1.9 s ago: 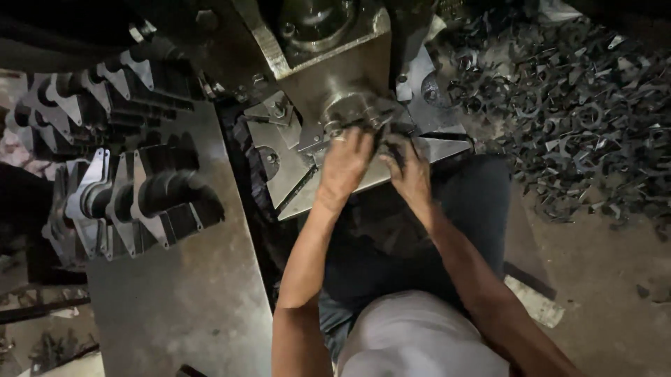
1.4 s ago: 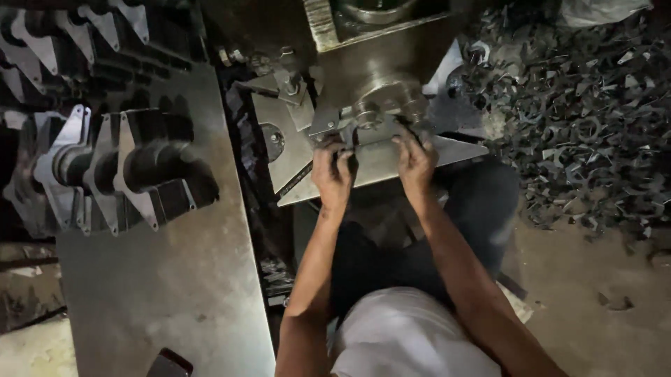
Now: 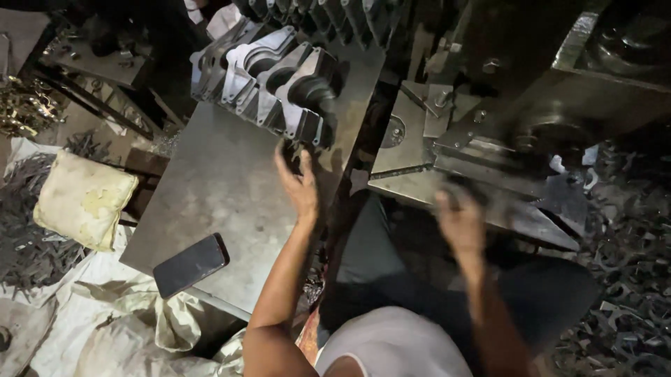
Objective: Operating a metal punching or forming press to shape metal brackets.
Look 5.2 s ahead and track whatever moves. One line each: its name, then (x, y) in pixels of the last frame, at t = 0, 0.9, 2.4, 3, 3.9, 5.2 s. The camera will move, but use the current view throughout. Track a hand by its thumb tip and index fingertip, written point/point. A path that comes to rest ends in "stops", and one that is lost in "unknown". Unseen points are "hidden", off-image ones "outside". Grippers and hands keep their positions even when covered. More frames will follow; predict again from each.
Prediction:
small stack of metal brackets: (296, 105) (300, 89) (321, 85) (386, 161) (379, 172) (396, 139)
left hand: (307, 153)/(284, 141) (285, 138)/(303, 111) (335, 129)/(328, 114) (324, 128)/(318, 116) (366, 152)/(369, 140) (370, 124)/(383, 124)
right hand: (447, 194)/(448, 187) (317, 112)/(325, 98) (336, 106)/(334, 112) (406, 184)/(399, 183) (398, 211)/(416, 191) (401, 168)/(390, 166)

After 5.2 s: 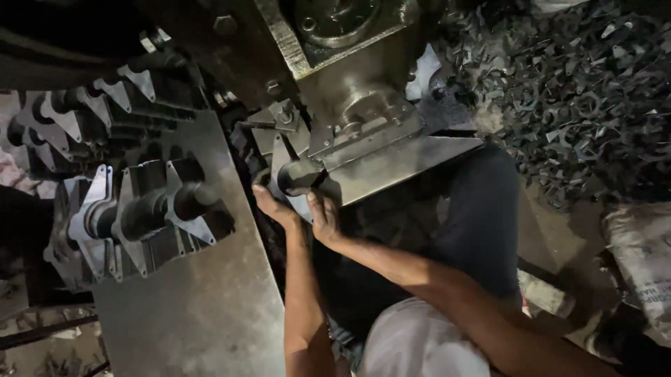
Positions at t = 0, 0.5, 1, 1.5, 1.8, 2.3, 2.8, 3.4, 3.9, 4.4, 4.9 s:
curved flat metal bracket: hidden hidden (271, 178) (335, 181) (345, 164) (344, 158) (365, 160) (386, 161) (409, 147) (392, 146) (366, 152)
left hand: (256, 187)/(268, 175) (261, 181)/(264, 174) (267, 180)/(260, 191) (322, 173)/(313, 176) (341, 168)/(346, 178) (348, 177)/(349, 180) (354, 168)/(345, 153) (365, 187)/(365, 181) (381, 193)/(380, 184) (375, 169)/(368, 156) (345, 177)/(342, 173)
right hand: (311, 196)/(304, 199) (311, 198)/(307, 197) (354, 204)/(351, 204) (370, 193)/(355, 206) (369, 174)/(367, 186) (367, 167)/(367, 182) (384, 159)/(379, 160) (383, 184)/(377, 174) (386, 176)/(391, 145) (396, 176)/(404, 155) (398, 156)/(392, 144)

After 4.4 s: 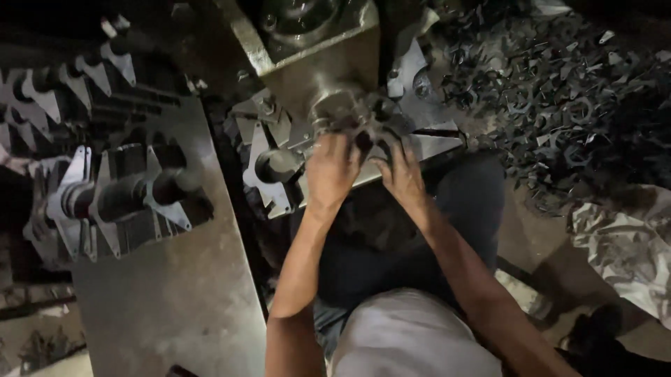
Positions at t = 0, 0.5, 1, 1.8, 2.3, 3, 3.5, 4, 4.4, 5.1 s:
curved flat metal bracket: (372, 128) (347, 134) (348, 136) (419, 97) hidden hidden hidden hidden hidden hidden
curved flat metal bracket: hidden hidden hidden (259, 171) (324, 150) (351, 144) (344, 150) (368, 132) (359, 120) (352, 118)
left hand: (355, 151)/(348, 138) (326, 158)/(322, 154) (326, 157)/(325, 154) (240, 167)/(237, 173) (314, 158)/(321, 170) (344, 163)/(330, 146) (335, 158)/(335, 155) (346, 172)/(346, 165) (352, 164)/(349, 159) (337, 143)/(311, 128)
right hand: (376, 158)/(383, 138) (379, 138)/(373, 126) (377, 137)/(372, 126) (421, 112)/(428, 111) (347, 166)/(346, 178) (385, 141)/(381, 155) (368, 177)/(359, 173) (364, 168)/(355, 156) (345, 167)/(346, 135) (380, 156)/(381, 130)

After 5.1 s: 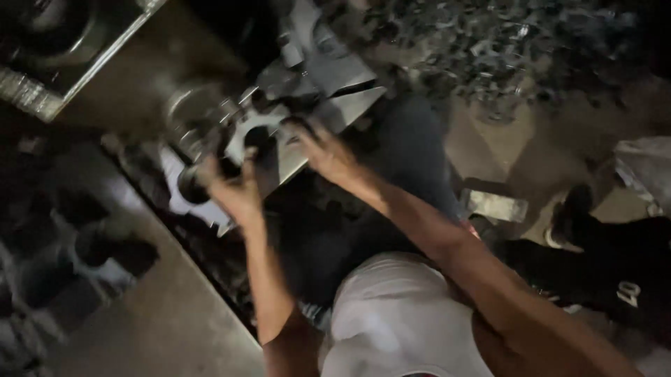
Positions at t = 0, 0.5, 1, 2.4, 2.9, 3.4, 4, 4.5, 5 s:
curved flat metal bracket: (255, 124) (269, 140) (263, 137) hidden hidden hidden hidden hidden hidden
curved flat metal bracket: hidden hidden hidden (241, 203) (238, 164) (273, 140) (277, 132) (281, 126) (280, 111)
left hand: (250, 154)/(216, 150) (251, 166)/(246, 167) (248, 164)/(243, 166) (221, 197)/(218, 202) (239, 183)/(242, 184) (272, 163)/(250, 156) (264, 133)/(249, 110) (276, 166)/(275, 162) (283, 159)/(281, 157)
right hand: (302, 148)/(288, 123) (303, 132)/(292, 120) (292, 130)/(286, 122) (294, 186)/(303, 195) (267, 168)/(273, 177) (283, 103)/(272, 105) (335, 96)/(321, 92) (287, 150)/(273, 141) (284, 149)/(276, 140)

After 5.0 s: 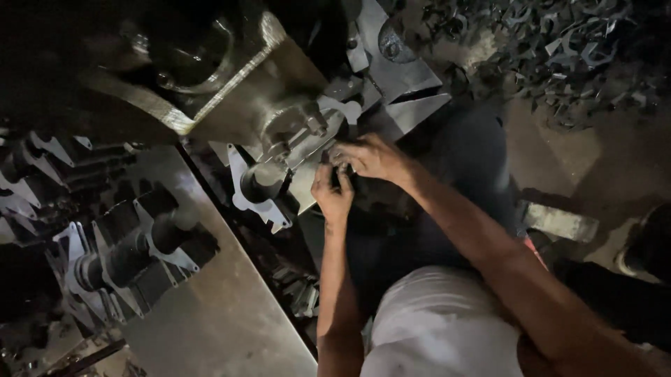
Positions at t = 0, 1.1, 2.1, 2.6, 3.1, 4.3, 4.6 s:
curved flat metal bracket: (344, 117) (323, 137) (352, 115) (391, 54) hidden hidden hidden
left hand: (341, 167)/(339, 164) (303, 167)/(294, 164) (277, 184)/(253, 175) (212, 102)/(206, 110) unknown
right hand: (343, 158)/(336, 147) (348, 137)/(343, 125) (344, 128)/(351, 107) (392, 61)/(387, 58) (346, 131)/(359, 142) (329, 149)/(329, 158) (330, 148)/(333, 158)

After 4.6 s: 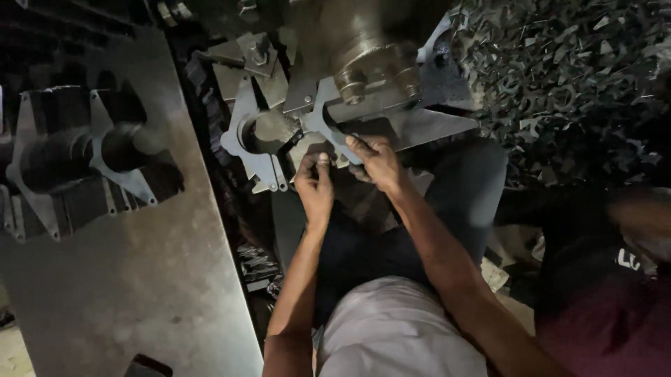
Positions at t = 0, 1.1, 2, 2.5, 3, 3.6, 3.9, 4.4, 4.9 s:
curved flat metal bracket: (320, 123) (357, 142) (382, 105) (375, 102) (373, 91) (356, 102) (357, 108) (378, 101) (425, 76)
left hand: (323, 156)/(328, 162) (315, 140)/(312, 127) (349, 144)/(354, 137) (355, 148)/(357, 144) (366, 127)/(377, 105) (328, 135)/(319, 128) (329, 130)/(330, 129) (282, 139)/(258, 120) (202, 138)/(202, 142)
right hand: (350, 139)/(346, 151) (377, 141)/(367, 150) (372, 143)/(369, 124) (365, 145)/(359, 126) (389, 118)/(400, 100) (386, 121)/(383, 104) (393, 116)/(386, 101) (368, 111)/(382, 96) (459, 84)/(437, 82)

